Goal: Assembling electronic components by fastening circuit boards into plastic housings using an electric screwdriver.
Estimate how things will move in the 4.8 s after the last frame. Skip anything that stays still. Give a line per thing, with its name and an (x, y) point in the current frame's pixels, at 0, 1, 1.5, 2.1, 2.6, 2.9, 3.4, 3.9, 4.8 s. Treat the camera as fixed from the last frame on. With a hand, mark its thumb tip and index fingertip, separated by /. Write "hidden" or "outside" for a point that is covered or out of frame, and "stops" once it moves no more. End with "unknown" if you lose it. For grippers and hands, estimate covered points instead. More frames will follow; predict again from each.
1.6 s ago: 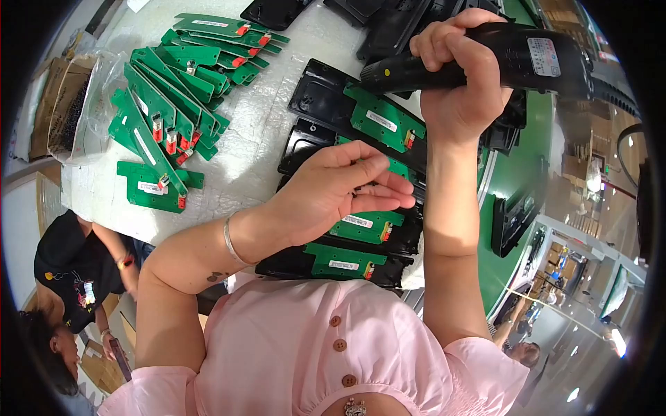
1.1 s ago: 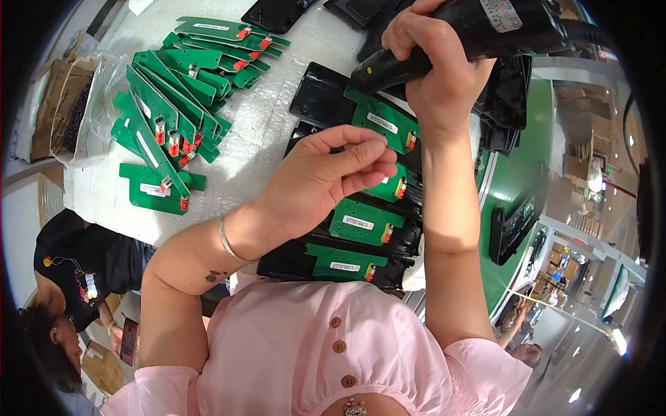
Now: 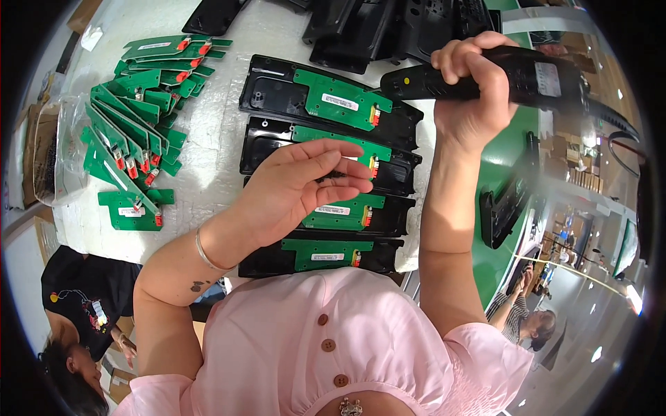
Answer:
black electric screwdriver: (489, 79) (510, 182) (486, 206) (485, 88) (476, 69) (498, 206) (495, 154) (486, 115) (496, 238)
bunch of small black screws: (333, 176) (318, 173) (310, 172) (338, 190) (336, 190) (334, 190) (332, 190) hidden hidden
left hand: (334, 147)/(358, 149) (321, 135)/(336, 132) (310, 131)/(327, 146) (338, 165)/(360, 167) (330, 148)/(344, 150) (317, 137)/(332, 141) (339, 153)/(366, 162) (344, 168)/(363, 176) (337, 157)/(350, 156)
right hand: (478, 60)/(480, 36) (546, 216)/(586, 188) (538, 277)/(567, 234) (481, 68)/(482, 47) (456, 47)/(453, 36) (538, 266)/(585, 239) (509, 148)/(533, 116) (471, 99)/(481, 78) (541, 305)/(574, 273)

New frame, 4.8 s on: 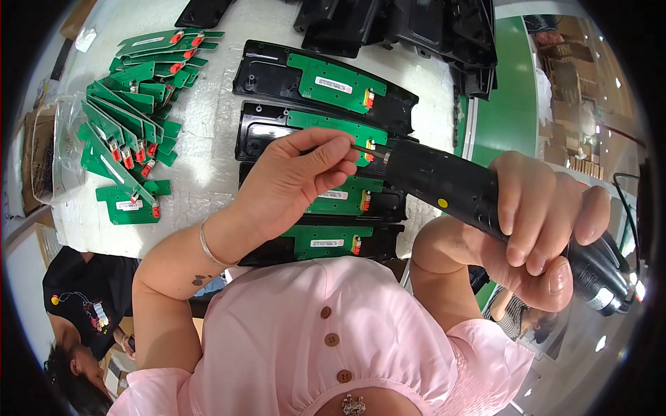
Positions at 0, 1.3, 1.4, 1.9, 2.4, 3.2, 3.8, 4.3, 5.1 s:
black electric screwdriver: (499, 208) (481, 67) (487, 67) (403, 107) (482, 179) (501, 251) (480, 149) (452, 108) (489, 226)
bunch of small black screws: hidden (347, 215) (351, 218) (327, 209) (300, 200) (338, 211) (340, 203) hidden hidden
left hand: (335, 140)/(348, 139) (365, 185)/(386, 202) (366, 186)/(380, 209) (378, 237)/(399, 243) (288, 151)/(336, 160) (343, 174)/(360, 185) (339, 172)/(369, 178) (338, 188)/(354, 188) (322, 162)/(341, 160)
right hand: (551, 276)/(582, 241) (477, 49)/(477, 36) (479, 48)/(480, 37) (402, 95)/(378, 33) (570, 227)/(592, 176) (526, 333)/(570, 290) (488, 144)/(501, 98) (436, 97)/(433, 58) (545, 305)/(590, 265)

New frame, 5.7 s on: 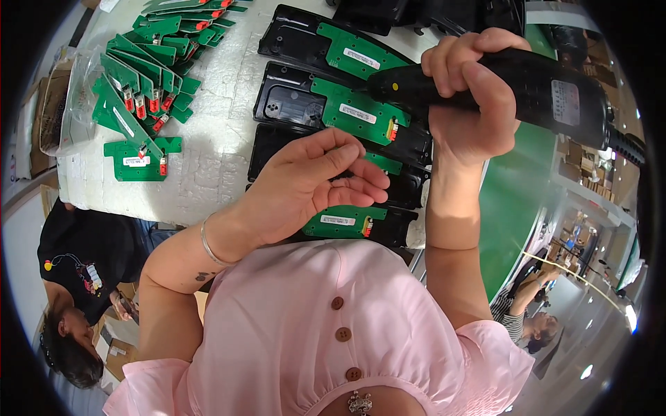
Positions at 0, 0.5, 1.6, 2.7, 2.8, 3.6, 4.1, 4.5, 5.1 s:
black electric screwdriver: (489, 88) (480, 63) (501, 151) (513, 135) (515, 188) (468, 130) (461, 131) (503, 249) (503, 236)
bunch of small black screws: (343, 177) hidden (331, 164) hidden hidden (333, 197) (341, 194) (347, 192) (357, 188)
left hand: (350, 146)/(375, 155) (345, 146)/(364, 140) (324, 128)/(363, 135) (316, 132)/(334, 128) (317, 132)/(335, 130) (340, 167)/(361, 174) (329, 163)/(342, 157) (344, 155)/(359, 156) (367, 152)/(388, 167)
right hand: (482, 78)/(484, 36) (449, 48)/(446, 16) (525, 153)/(563, 93) (515, 131)/(560, 91) (549, 211)/(603, 178) (450, 125)/(453, 72) (424, 129)/(442, 82) (518, 336)/(569, 304) (528, 282)/(572, 262)

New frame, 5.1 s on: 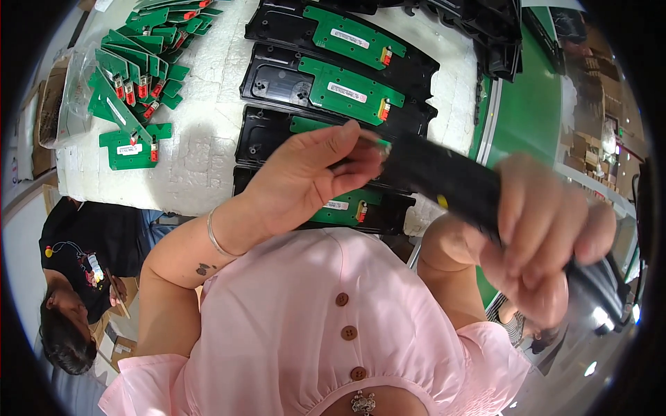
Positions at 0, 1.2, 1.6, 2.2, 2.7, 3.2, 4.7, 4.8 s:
black electric screwdriver: (499, 208) (485, 227) (474, 155) (472, 88) (503, 185) (498, 167) (501, 223) (500, 227)
left hand: (348, 125)/(374, 141) (336, 137)/(351, 141) (354, 136)/(378, 151) (347, 145)/(357, 145) (340, 126)/(356, 126) (357, 126)/(385, 142) (349, 144)/(364, 149) (348, 145)/(366, 154)
right hand: (533, 265)/(585, 240) (519, 296)/(561, 279) (469, 167)/(510, 140) (461, 77)/(462, 49) (539, 242)/(577, 219) (513, 197)/(563, 171) (538, 288)/(567, 264) (537, 292)/(564, 266)

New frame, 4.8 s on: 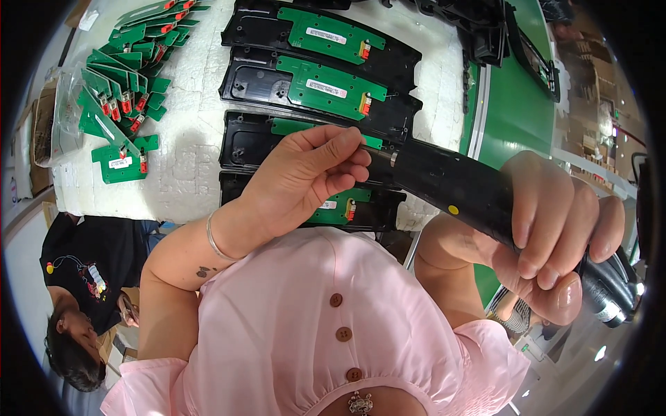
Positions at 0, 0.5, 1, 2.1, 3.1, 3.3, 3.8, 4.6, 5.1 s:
black electric screwdriver: (512, 212) (485, 133) (476, 126) (512, 117) (519, 226) (529, 196) (530, 169) (478, 285) (476, 201)
bunch of small black screws: hidden hidden hidden (348, 186) hidden hidden (283, 158) (331, 218) (340, 238)
black housing with green circuit board: (319, 87) (319, 87) (319, 87) (319, 87) (288, 94) (295, 83) (302, 84) stops
left hand: (340, 130)/(360, 139) (350, 160)/(371, 161) (341, 157)/(356, 155) (354, 157)/(377, 163) (360, 142)/(374, 140) (368, 130)/(380, 132) (285, 129)/(301, 125) (335, 188)/(357, 195) (346, 212)/(367, 214)
right hand: (555, 288)/(585, 257) (473, 113)/(498, 84) (455, 117)/(464, 71) (510, 104)/(517, 76) (539, 277)/(596, 251) (516, 199)/(581, 164) (519, 152)/(551, 110) (509, 348)/(550, 324) (466, 187)/(500, 149)

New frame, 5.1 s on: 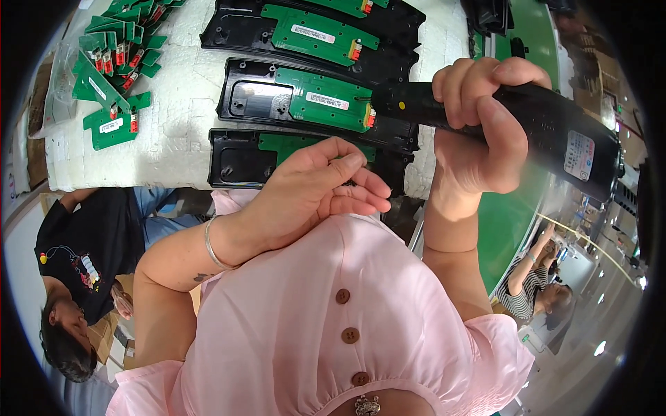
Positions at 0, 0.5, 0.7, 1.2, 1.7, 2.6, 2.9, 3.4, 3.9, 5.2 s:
black electric screwdriver: (497, 119) (485, 97) (486, 91) (478, 93) (510, 191) (498, 78) (488, 54) (511, 170) (479, 47) (519, 233)
black housing with green circuit board: (322, 101) (322, 101) (322, 101) (322, 101) (322, 101) (322, 101) (322, 101) (301, 93) (320, 90) (320, 90)
left hand: (355, 154)/(377, 160) (347, 140)/(362, 136) (346, 133)/(361, 124) unknown
right hand: (485, 102)/(512, 65) (466, 89)/(469, 41) (463, 84)/(461, 29) (452, 91)/(458, 44) (542, 273)/(592, 231) (484, 67)/(481, 21) (464, 50)/(456, 8) (549, 256)/(609, 216) outside (547, 306)/(583, 282)

